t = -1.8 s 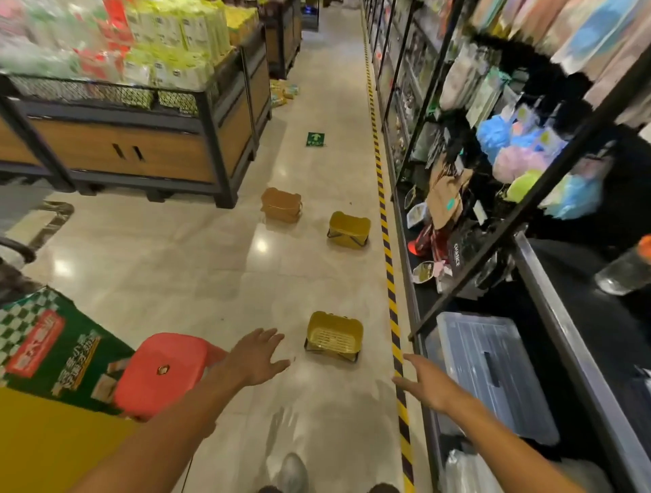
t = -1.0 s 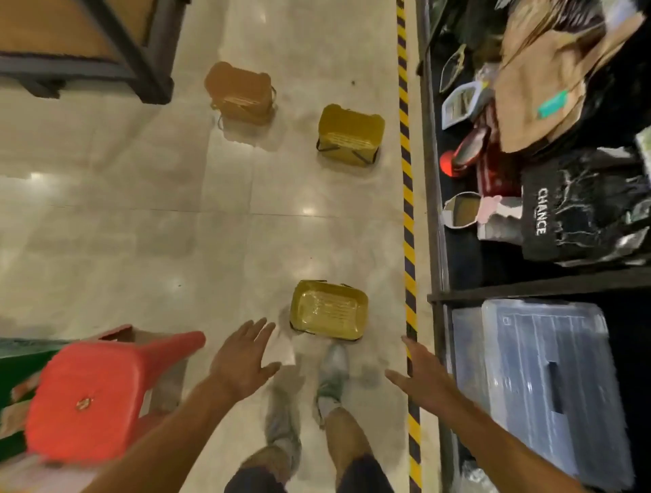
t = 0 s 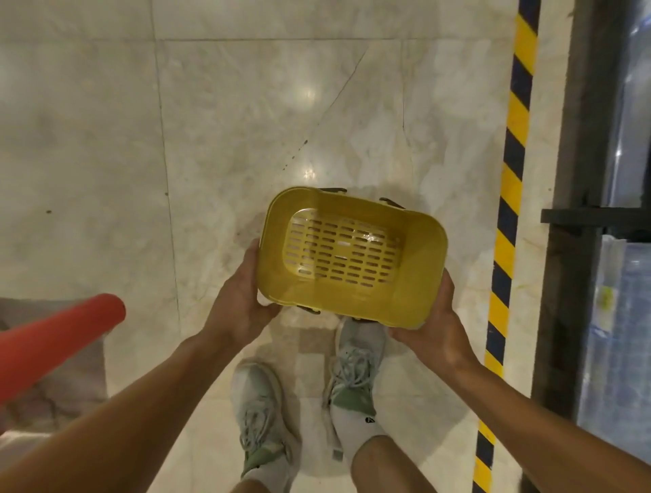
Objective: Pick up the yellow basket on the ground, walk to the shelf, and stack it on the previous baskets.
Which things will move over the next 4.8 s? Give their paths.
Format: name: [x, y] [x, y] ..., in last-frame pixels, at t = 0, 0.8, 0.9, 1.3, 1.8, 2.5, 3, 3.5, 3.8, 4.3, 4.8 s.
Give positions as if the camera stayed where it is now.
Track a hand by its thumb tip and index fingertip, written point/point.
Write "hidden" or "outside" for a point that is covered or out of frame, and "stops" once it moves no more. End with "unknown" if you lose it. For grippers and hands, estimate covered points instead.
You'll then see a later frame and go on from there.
yellow plastic basket: [351, 256] hidden hidden hidden hidden hidden hidden hidden hidden hidden outside

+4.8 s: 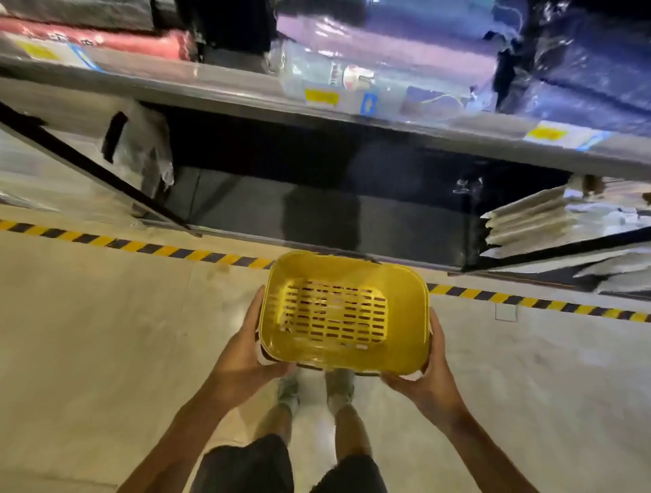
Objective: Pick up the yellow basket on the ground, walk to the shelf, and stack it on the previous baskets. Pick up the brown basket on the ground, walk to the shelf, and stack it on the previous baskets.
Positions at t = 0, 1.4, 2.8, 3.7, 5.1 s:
left hand: [305, 362]/[278, 289] [265, 353]/[249, 308] unknown
right hand: [386, 372]/[415, 312] [373, 319]/[362, 299] unknown

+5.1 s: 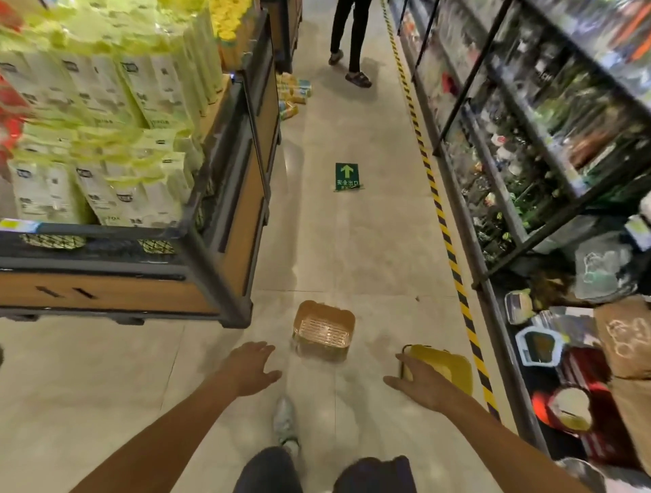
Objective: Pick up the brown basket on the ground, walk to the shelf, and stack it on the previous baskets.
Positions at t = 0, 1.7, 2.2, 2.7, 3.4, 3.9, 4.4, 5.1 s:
brown plastic basket: [323, 330] [329, 268] [369, 254] [614, 420] hidden hidden hidden hidden
left hand: [282, 368]/[271, 341] [303, 281]/[304, 252] [323, 262]/[329, 214] [521, 418]/[553, 323] unknown

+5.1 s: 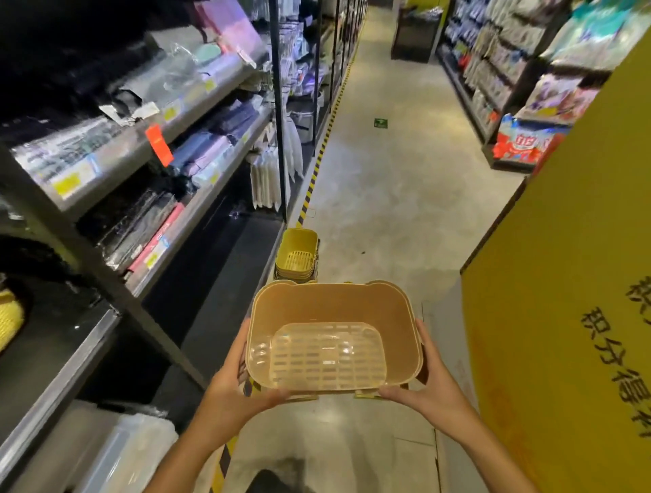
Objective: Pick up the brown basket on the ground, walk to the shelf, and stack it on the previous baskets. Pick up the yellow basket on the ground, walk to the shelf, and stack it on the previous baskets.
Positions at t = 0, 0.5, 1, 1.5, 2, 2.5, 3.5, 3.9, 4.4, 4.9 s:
brown plastic basket: [334, 338] [347, 230] [325, 177] [299, 178] [293, 216] [294, 244] [300, 264] [300, 264] hidden hidden
left hand: [289, 398]/[249, 320] [325, 247]/[296, 208] [329, 190]/[290, 169] [314, 180]/[277, 177] [307, 214]/[278, 221] [308, 241]/[284, 251] [345, 251]/[330, 268] [416, 297]/[420, 327] [499, 396]/[519, 446] outside
right hand: [381, 394]/[418, 318] [380, 246]/[401, 210] [362, 172]/[357, 145] [329, 165]/[316, 143] [311, 196]/[291, 182] [313, 225]/[294, 219] [312, 210]/[295, 216] [348, 259]/[334, 275] [408, 369]/[391, 403] outside

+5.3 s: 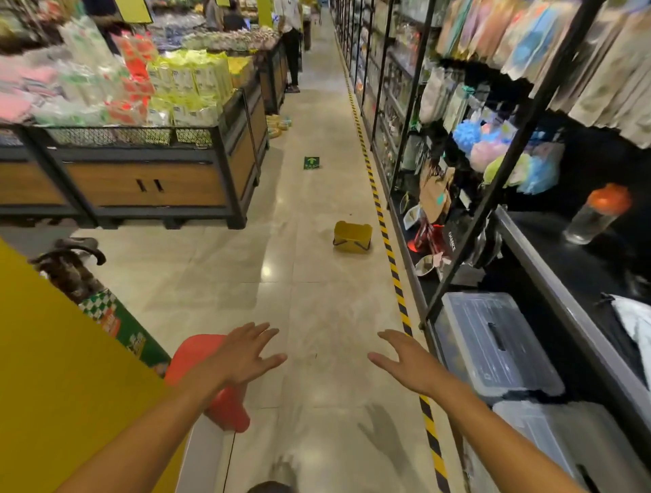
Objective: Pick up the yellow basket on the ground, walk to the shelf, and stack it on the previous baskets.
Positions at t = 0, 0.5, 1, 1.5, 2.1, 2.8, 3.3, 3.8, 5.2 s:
yellow plastic basket: [352, 237] [352, 237] [352, 237] [352, 237] [352, 237] [353, 237] [353, 212] [355, 153] [444, 202]
left hand: [285, 353]/[278, 325] [305, 230]/[301, 220] [327, 183]/[323, 177] [336, 159]/[330, 157] [337, 177]/[333, 175] [339, 239]/[335, 229] [339, 212]/[335, 201] [338, 152]/[336, 141] [407, 178]/[447, 162]
right hand: [371, 353]/[379, 331] [365, 238]/[377, 231] [376, 189]/[385, 186] [374, 162]/[381, 161] [372, 180]/[379, 180] [360, 238]/[370, 233] [360, 210]/[370, 206] [361, 150]/[371, 141] [415, 201]/[462, 210]

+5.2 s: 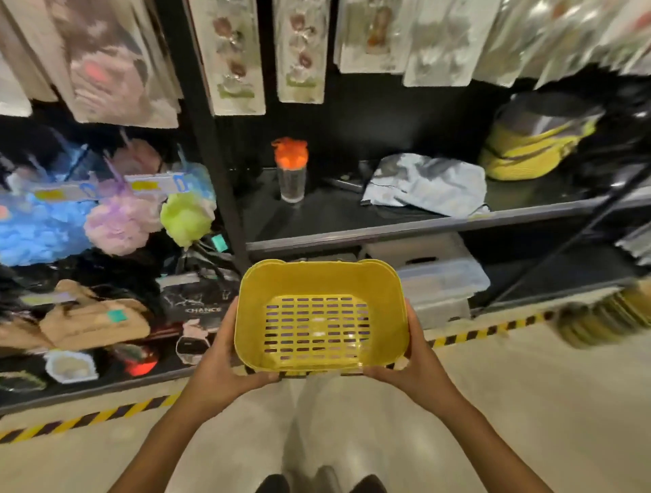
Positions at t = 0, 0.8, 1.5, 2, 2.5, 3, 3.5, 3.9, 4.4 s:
yellow plastic basket: [320, 316] [595, 355] outside outside outside outside outside outside outside
left hand: [277, 382]/[239, 296] [521, 374]/[516, 285] outside outside outside outside outside outside outside
right hand: [365, 368]/[403, 295] [616, 432]/outside outside outside outside outside outside outside outside

